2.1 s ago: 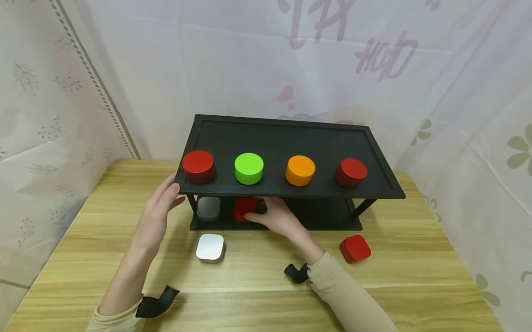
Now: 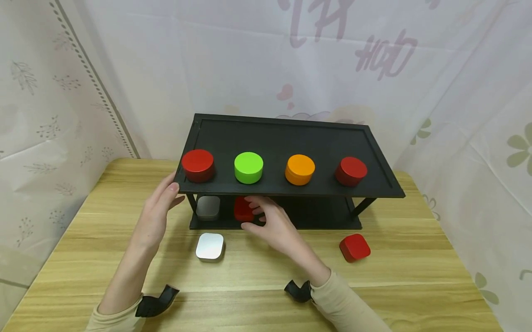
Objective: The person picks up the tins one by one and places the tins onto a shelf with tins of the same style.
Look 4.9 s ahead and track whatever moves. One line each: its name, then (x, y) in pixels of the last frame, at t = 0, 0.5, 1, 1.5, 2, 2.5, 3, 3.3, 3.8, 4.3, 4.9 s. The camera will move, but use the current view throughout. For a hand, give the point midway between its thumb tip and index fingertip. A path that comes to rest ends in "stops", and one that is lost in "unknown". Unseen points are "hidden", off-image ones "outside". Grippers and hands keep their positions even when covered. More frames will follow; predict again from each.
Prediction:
silver square tin: (209, 247) (209, 247) (209, 247) (209, 247) (209, 247) (209, 247) (210, 247) (210, 247) (211, 247) (214, 246) (226, 242)
right hand: (236, 213) (231, 216) (231, 218) (221, 228) (211, 236) (204, 243) (202, 245) (202, 248) (202, 249) (206, 247) (219, 244)

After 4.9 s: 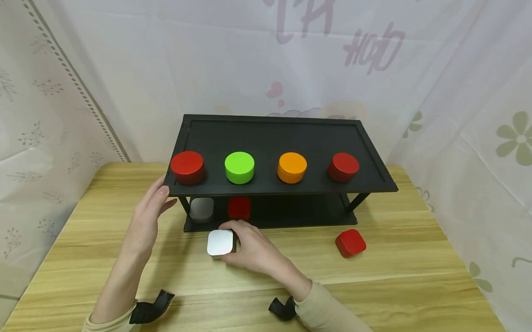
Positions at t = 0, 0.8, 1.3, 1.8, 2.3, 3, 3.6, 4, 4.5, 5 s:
silver square tin: (220, 243) (242, 239) (256, 230) (269, 222) (277, 214) (280, 208) stops
right hand: (213, 246) (234, 240) (250, 232) (263, 224) (270, 216) (276, 207) stops

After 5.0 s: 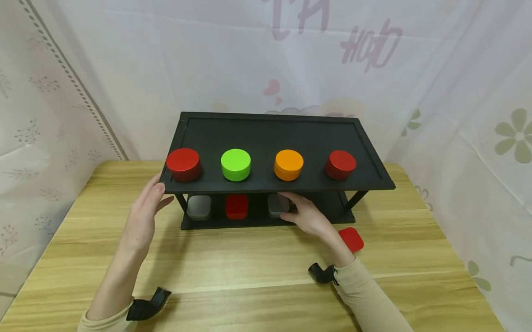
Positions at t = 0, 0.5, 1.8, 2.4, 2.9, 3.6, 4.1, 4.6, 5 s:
right hand: (273, 205) (275, 204) (303, 212) (319, 215) (331, 221) (338, 237) (341, 241) stops

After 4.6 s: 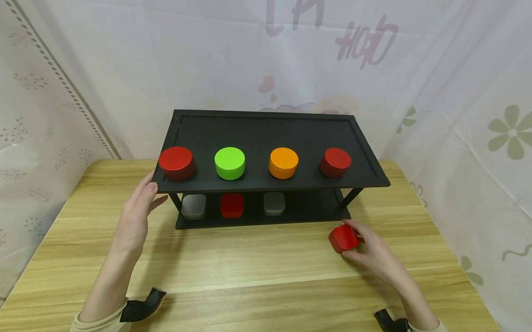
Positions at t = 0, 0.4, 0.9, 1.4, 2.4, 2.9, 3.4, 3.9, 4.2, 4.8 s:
red square tin: (344, 239) (344, 239) (343, 239) (344, 237) (339, 224) (335, 218) (331, 215) (328, 211) (326, 208) (323, 205)
right hand: (338, 239) (339, 239) (338, 239) (339, 237) (335, 224) (332, 217) (326, 213) (322, 210) (319, 207) (318, 203)

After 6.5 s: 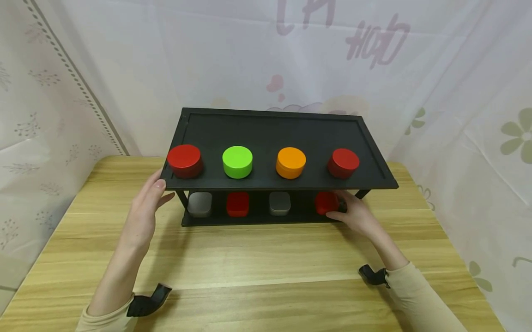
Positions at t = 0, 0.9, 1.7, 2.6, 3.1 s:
right hand: (323, 200) (330, 206) (331, 206) (333, 212) (327, 218)

